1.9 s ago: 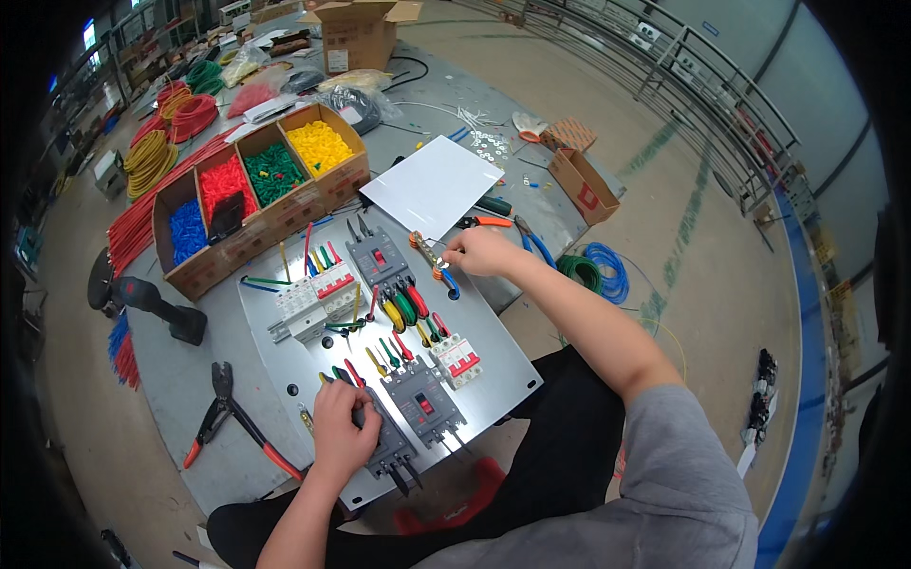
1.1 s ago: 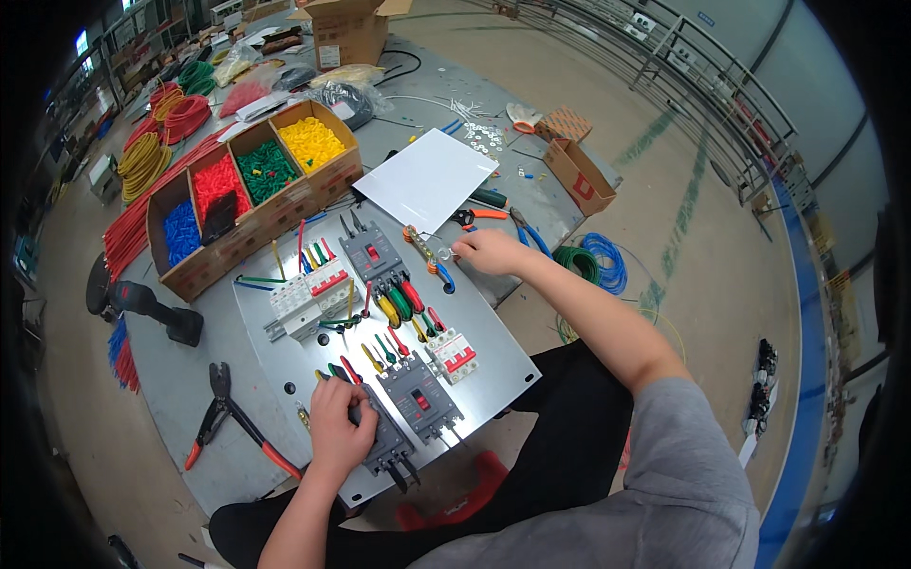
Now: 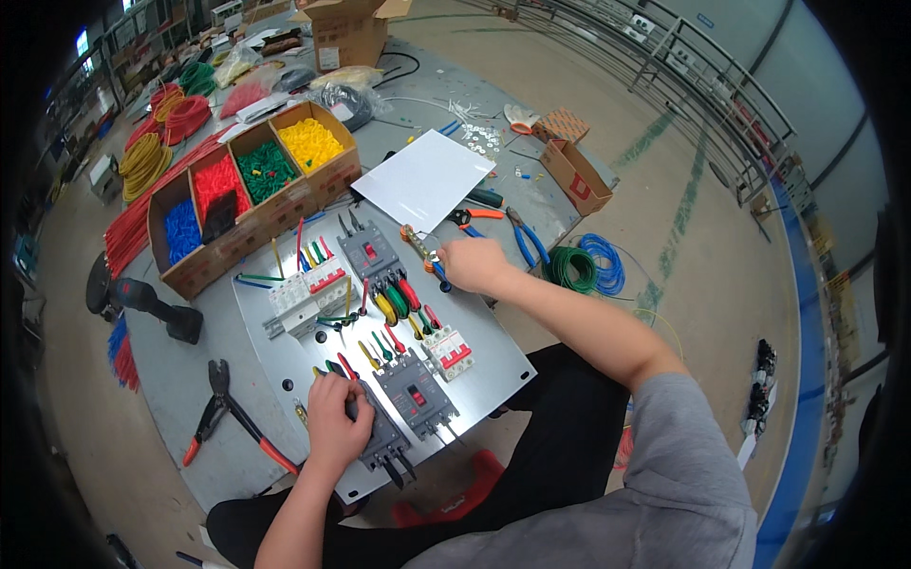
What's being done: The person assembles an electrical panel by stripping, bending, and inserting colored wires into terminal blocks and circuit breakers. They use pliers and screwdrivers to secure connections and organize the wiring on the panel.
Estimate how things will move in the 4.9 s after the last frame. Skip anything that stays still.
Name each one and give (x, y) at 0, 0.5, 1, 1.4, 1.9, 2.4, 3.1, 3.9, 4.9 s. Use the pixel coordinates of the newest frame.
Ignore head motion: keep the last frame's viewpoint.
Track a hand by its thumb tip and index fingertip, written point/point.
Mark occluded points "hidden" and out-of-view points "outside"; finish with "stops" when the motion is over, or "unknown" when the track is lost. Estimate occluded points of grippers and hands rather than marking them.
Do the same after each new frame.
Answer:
right hand: (441, 258)/(453, 266) (444, 250)/(458, 260) (439, 261)/(456, 269) (438, 254)/(458, 267) (437, 274)/(462, 263) (443, 273)/(455, 271) (436, 248)/(448, 259) (442, 243)/(446, 249) (440, 274)/(459, 263)

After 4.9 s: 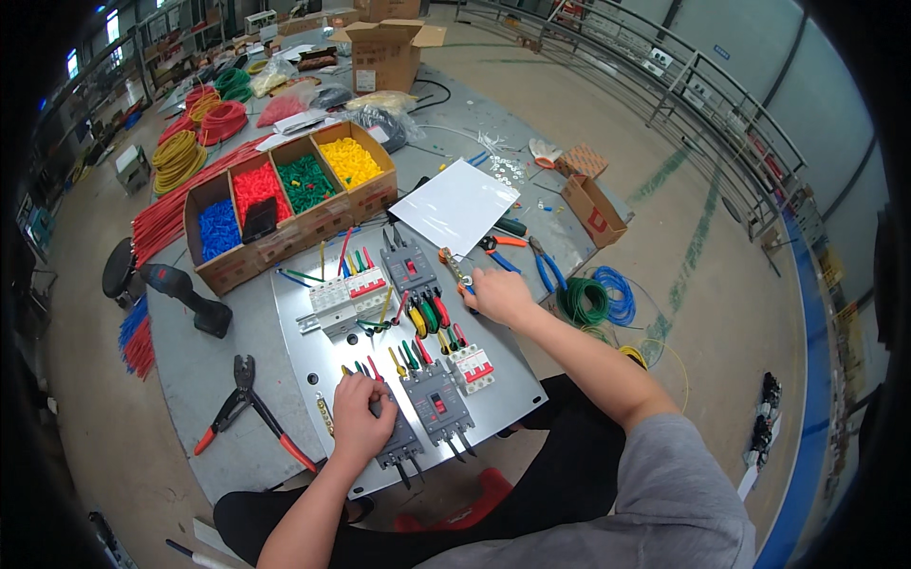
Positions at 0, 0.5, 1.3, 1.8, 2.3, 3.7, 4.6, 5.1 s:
small silver wrench with green grip: (468, 283) hidden hidden hidden hidden (467, 254) hidden hidden
left hand: (386, 399)/(381, 399) (387, 398)/(382, 399) (389, 397)/(384, 398) (389, 397)/(383, 399) (391, 397)/(384, 399) (359, 407)/(356, 406) (336, 414)/(332, 417) (342, 407)/(340, 409)
right hand: (466, 293)/(484, 285) (460, 290)/(481, 289) (458, 287)/(477, 293) (457, 287)/(477, 289) (455, 286)/(476, 289) (473, 260)/(474, 260) (464, 288)/(474, 290) (467, 287)/(463, 298)

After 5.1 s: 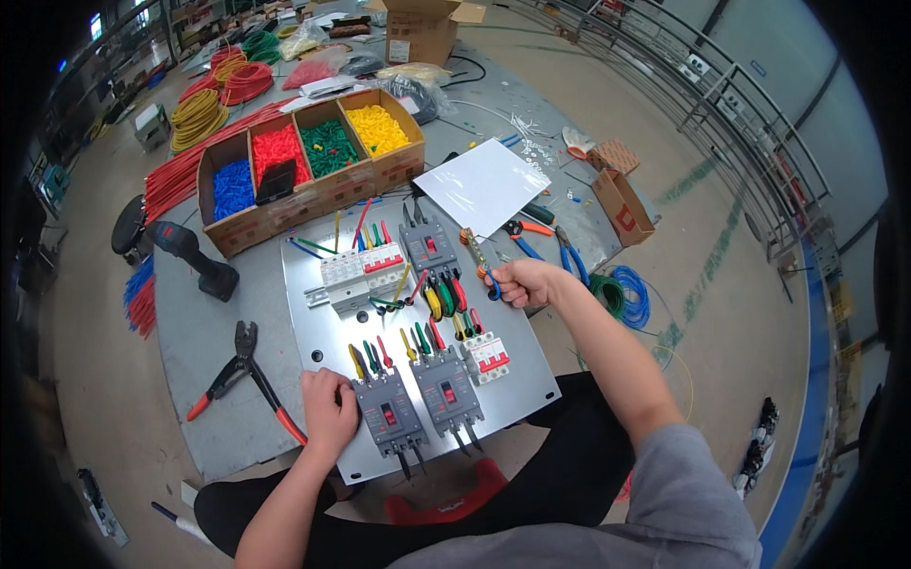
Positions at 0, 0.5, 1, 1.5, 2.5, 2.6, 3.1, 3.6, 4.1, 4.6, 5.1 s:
left hand: (345, 387)/(344, 389) (344, 388)/(346, 390) (339, 383)/(339, 381) (296, 383)/(286, 385) (335, 390)/(325, 402) (337, 392)/(327, 404) (343, 369)/(331, 386) (396, 375)/(379, 335) (397, 377)/(383, 342) stops
right hand: (488, 272)/(483, 283) (487, 279)/(498, 283) (496, 270)/(489, 280) (493, 274)/(510, 271) (436, 425)/(415, 383) (438, 424)/(418, 386) (446, 378)/(434, 355) (389, 312)/(385, 296) (406, 283)/(412, 277) (422, 261)/(430, 254) (399, 293)/(405, 278)

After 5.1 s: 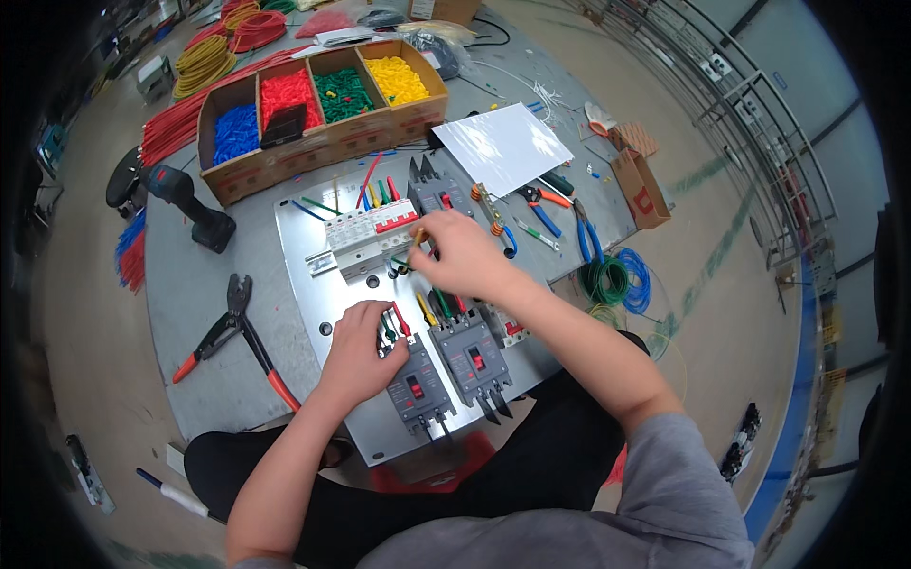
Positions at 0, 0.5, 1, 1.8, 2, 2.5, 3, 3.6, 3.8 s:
short yellow wire: (417, 239) (414, 244) (411, 249) (403, 240) (395, 245) (406, 245) stops
short green wire: (401, 263) (392, 268) (416, 242) (413, 244) (413, 245) (411, 246) (417, 232) (412, 230) (409, 237)
short blue wire: hidden hidden hidden (380, 261) (375, 252) (387, 245) (400, 227) (389, 237) (384, 241)
left hand: (399, 345)/(387, 307) (396, 343)/(384, 308) (397, 343)/(384, 307) (405, 270)/(396, 254) (394, 257)/(390, 256) (405, 251)/(399, 256) (413, 244)/(408, 245) (408, 246)/(405, 242) (397, 250)/(393, 245)
right hand: (414, 254)/(421, 238) (398, 272)/(399, 252) (413, 254)/(397, 243) (403, 252)/(405, 240) (401, 253)/(403, 242) (414, 242)/(410, 234) (423, 236)/(428, 235) (415, 241)/(419, 232) (411, 242)/(414, 231)

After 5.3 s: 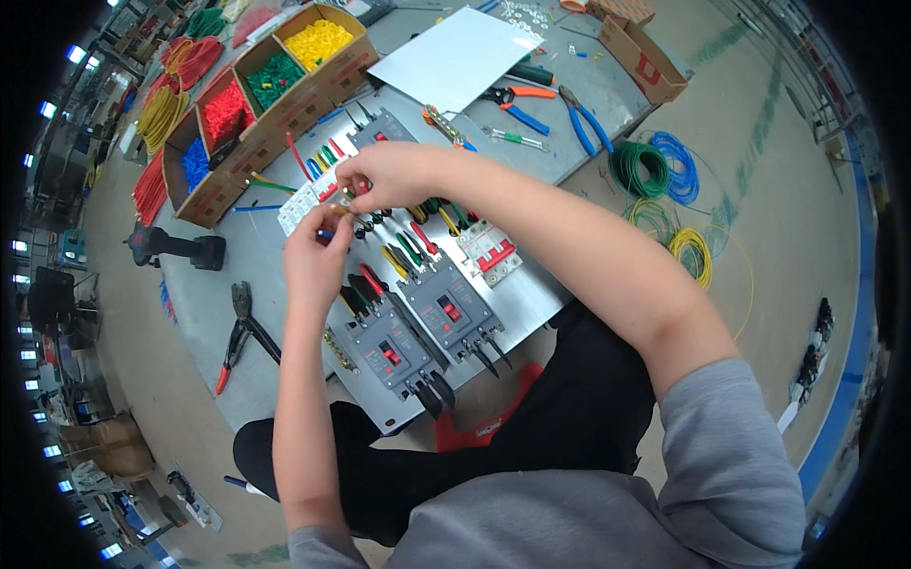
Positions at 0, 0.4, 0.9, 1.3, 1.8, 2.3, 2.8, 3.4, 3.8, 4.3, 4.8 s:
glossy white sheet: (455, 60) (455, 60) (455, 60) (455, 60) (455, 60) (434, 55) (319, 67) (515, 83) (522, 94) stops
yellow tape measure: hidden hidden hidden hidden hidden (475, 32) (475, 32) (475, 32) (475, 32) (495, 30) (487, 30)
short green wire: (350, 195) (351, 203) (353, 213) (355, 222) stops
left hand: (350, 219)/(344, 212) (321, 284)/(319, 281) (287, 353)/(285, 356) (303, 358)/(278, 332) (326, 349)/(307, 337) (322, 340)/(308, 337) (318, 334)/(306, 332) (326, 309)/(319, 310) (353, 306)/(343, 296) (411, 380)/(411, 360) (410, 375)/(412, 355)
right hand: (357, 212)/(358, 194) (368, 207)/(363, 184) (414, 208)/(408, 187) (464, 167)/(469, 159) (500, 124)/(502, 113) (472, 62)/(458, 58) (425, 100)/(410, 99) (516, 145)/(523, 140) (515, 82)/(512, 82) (483, 53)/(503, 42) (477, 60)/(500, 42)

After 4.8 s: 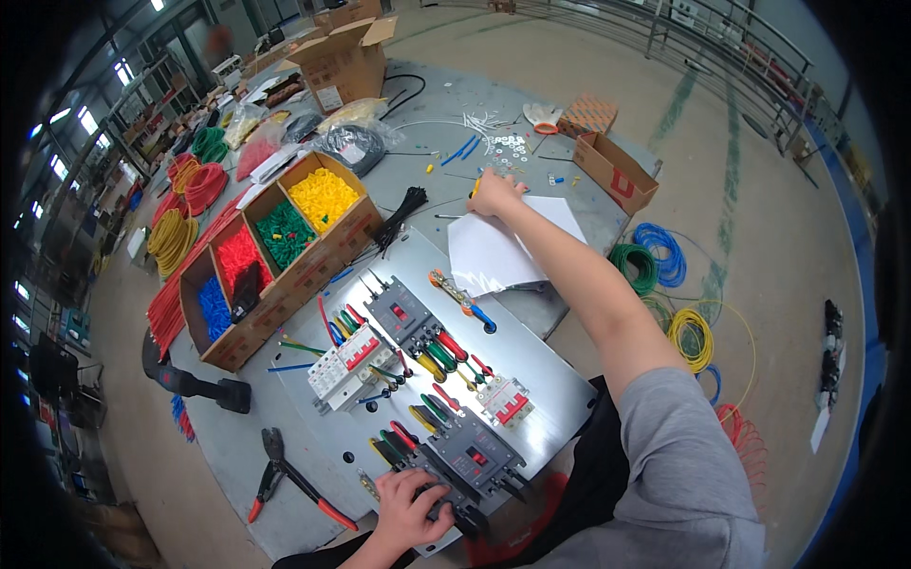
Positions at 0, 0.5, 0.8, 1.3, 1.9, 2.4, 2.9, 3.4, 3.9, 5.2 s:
yellow tape measure: (478, 186) (515, 78) (329, 556) outside (414, 487) (455, 490) (400, 406) (434, 392) (377, 390) (384, 399)
left hand: (444, 505)/(445, 490) (455, 496)/(452, 483) (445, 492)/(440, 475) (464, 506)/(451, 492) (295, 463)/(288, 474) (370, 447)/(367, 442) (378, 401)/(371, 402) (377, 393)/(371, 386) (376, 381)/(371, 381) (366, 382)/(370, 371)
right hand: (469, 205)/(488, 182) (551, 55)/(539, 62) (470, 344)/(431, 286) (468, 514)/(420, 470) (489, 374)/(496, 366) (489, 342)/(502, 350) (394, 373)/(421, 362) (426, 366)/(453, 362) (445, 378)/(471, 372) (490, 426)/(492, 407)

